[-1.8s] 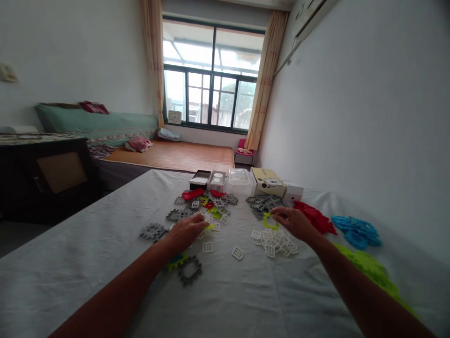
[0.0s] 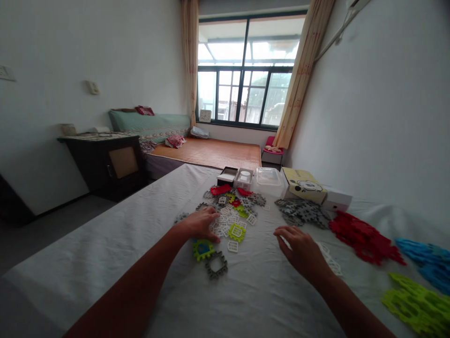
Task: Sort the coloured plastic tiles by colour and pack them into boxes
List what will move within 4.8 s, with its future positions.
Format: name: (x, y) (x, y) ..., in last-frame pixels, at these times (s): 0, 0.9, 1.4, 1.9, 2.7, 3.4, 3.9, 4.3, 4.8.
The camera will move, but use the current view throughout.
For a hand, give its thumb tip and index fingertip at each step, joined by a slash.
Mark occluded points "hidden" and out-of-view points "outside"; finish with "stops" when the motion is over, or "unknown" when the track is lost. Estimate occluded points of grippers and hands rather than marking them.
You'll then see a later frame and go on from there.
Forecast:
lime green toothed square tile: (237, 232) (248, 240) (251, 241) (251, 236) (216, 222) (212, 221) hidden hidden hidden
white window tile: hidden hidden hidden hidden (238, 237) (275, 246) hidden hidden hidden
left hand: (218, 241)/(222, 218) (233, 229)/(240, 228) (241, 239)/(246, 239) (244, 237)/(249, 230) (215, 215)/(219, 213) (239, 247)/(243, 239) (239, 232)/(240, 234) (237, 232)/(238, 234) (235, 230)/(236, 232)
right hand: (280, 238)/(273, 236) (247, 261)/(242, 256) (276, 237)/(273, 231) (259, 237)/(252, 234) (257, 245)/(252, 245) (268, 241)/(261, 238) (255, 244)/(251, 244) (279, 237)/(275, 231) (252, 255)/(246, 252)

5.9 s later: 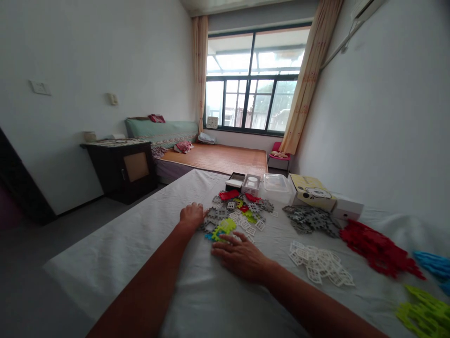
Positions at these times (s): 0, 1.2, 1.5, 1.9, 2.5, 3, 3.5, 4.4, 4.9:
lime green toothed frame tile: (226, 227) (245, 223) stops
blue triangle tile: (214, 237) (222, 251) stops
white window tile: hidden hidden (259, 228) (259, 228) (305, 237) hidden hidden hidden hidden
left hand: (209, 211)/(204, 210) (226, 210)/(226, 214) (237, 220)/(240, 219) (247, 240)/(251, 235) (244, 236)/(247, 236) stops
right hand: (222, 263)/(210, 254) (290, 234)/(291, 240) (264, 246)/(257, 237) (268, 238)/(262, 230) (297, 233)/(291, 232) (265, 247)/(258, 235) (259, 254)/(255, 247) (259, 249)/(255, 231) (269, 244)/(266, 242)

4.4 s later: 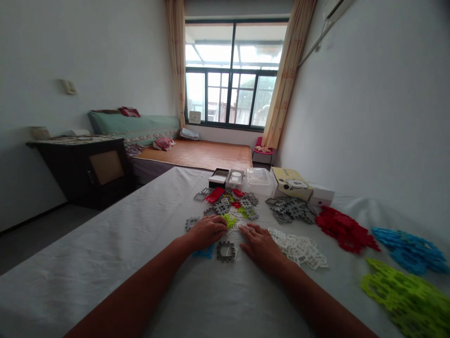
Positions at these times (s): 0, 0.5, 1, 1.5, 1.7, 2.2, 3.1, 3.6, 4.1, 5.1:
grey toothed tile: hidden (250, 199) (250, 199) (250, 199) (248, 202) (268, 197) hidden hidden hidden hidden
grey toothed tile: hidden hidden hidden (247, 212) (247, 212) (247, 212) (277, 199) hidden hidden hidden
grey toothed tile: hidden hidden hidden hidden hidden (249, 199) (249, 199) (248, 200) (244, 199) (280, 204)
left hand: (226, 233)/(229, 234) (226, 233)/(230, 234) (226, 232)/(229, 233) (226, 233)/(229, 235) (225, 233)/(228, 234) (223, 230)/(227, 231) (215, 220)/(221, 219) stops
right hand: (242, 245)/(239, 228) (252, 240)/(249, 238) (267, 235)/(264, 230) (255, 218)/(255, 219) (246, 208)/(248, 203) (265, 202)/(264, 196) (276, 203)/(277, 198) (249, 203)/(250, 194) (245, 200)/(245, 198) (283, 199)/(282, 199)

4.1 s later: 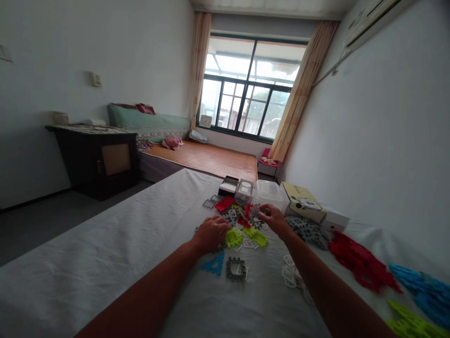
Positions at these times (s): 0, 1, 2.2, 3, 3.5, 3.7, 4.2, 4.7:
grey toothed tile: (257, 212) (295, 223) hidden hidden hidden hidden hidden hidden
grey lattice tile: hidden (251, 238) (251, 238) (251, 247) (291, 221) (292, 223) hidden hidden
left hand: (226, 232)/(232, 232) (227, 231)/(232, 232) (227, 232)/(232, 232) (227, 233)/(232, 233) (228, 233)/(232, 233) (227, 233)/(232, 234) (227, 233)/(232, 234) (213, 217)/(213, 210)
right hand: (258, 214)/(258, 211) (298, 218)/(296, 218) (247, 244)/(245, 237) (260, 246)/(257, 234) (292, 225)/(290, 214) (298, 218)/(298, 211) (279, 220)/(271, 220) (248, 207)/(248, 205)

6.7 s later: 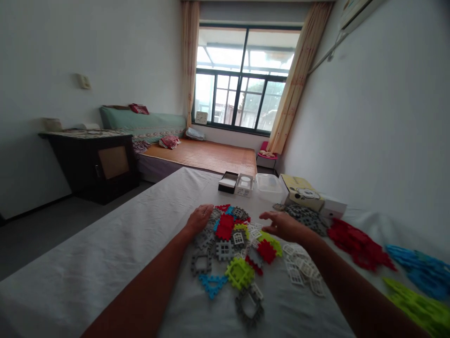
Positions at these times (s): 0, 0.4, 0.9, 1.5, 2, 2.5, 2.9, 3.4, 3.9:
red square tile: (266, 251) (252, 242) (244, 246) (308, 215) (340, 234) hidden hidden hidden hidden
solid lime green square tile: (274, 244) (274, 244) (274, 244) (274, 244) (274, 244) (266, 255) (302, 240) (414, 294) hidden
right hand: (262, 230)/(257, 219) (257, 246)/(252, 226) (251, 250)/(246, 240) (318, 215)/(314, 212) (338, 222)/(333, 221) (266, 262)/(261, 257) (305, 237)/(297, 231) (402, 275)/(396, 269) (258, 268)/(250, 261)

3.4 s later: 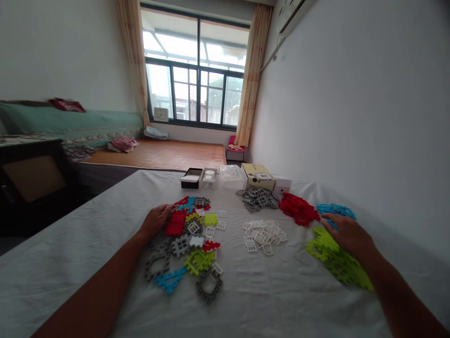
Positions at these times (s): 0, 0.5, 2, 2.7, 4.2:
red rectangular tile: (176, 223) (176, 223) (176, 223) (184, 219) (306, 212)
left hand: (173, 206)/(176, 208) (173, 207)/(177, 209) (171, 207)/(176, 209) (171, 207)/(176, 209) (185, 211)/(187, 209)
right hand: (318, 223)/(316, 220) (216, 251)/(209, 247) (216, 227)/(211, 225) (188, 221)/(190, 225) (315, 199)/(314, 202)

